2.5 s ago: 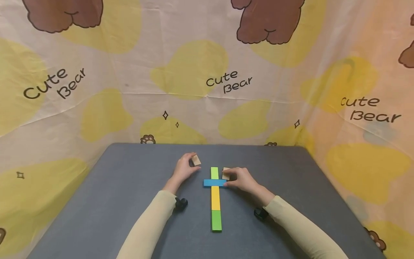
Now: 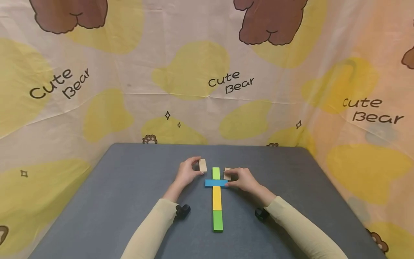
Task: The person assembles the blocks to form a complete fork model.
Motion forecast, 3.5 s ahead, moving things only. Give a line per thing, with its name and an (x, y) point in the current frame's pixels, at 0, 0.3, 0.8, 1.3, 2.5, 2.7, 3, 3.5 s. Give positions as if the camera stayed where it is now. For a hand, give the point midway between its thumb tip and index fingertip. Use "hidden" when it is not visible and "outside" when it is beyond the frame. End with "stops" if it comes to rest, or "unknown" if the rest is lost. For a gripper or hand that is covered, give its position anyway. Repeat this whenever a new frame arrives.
natural wooden block: (202, 165) (204, 168) (204, 172) stops
left hand: (199, 166) (200, 168) (201, 172) stops

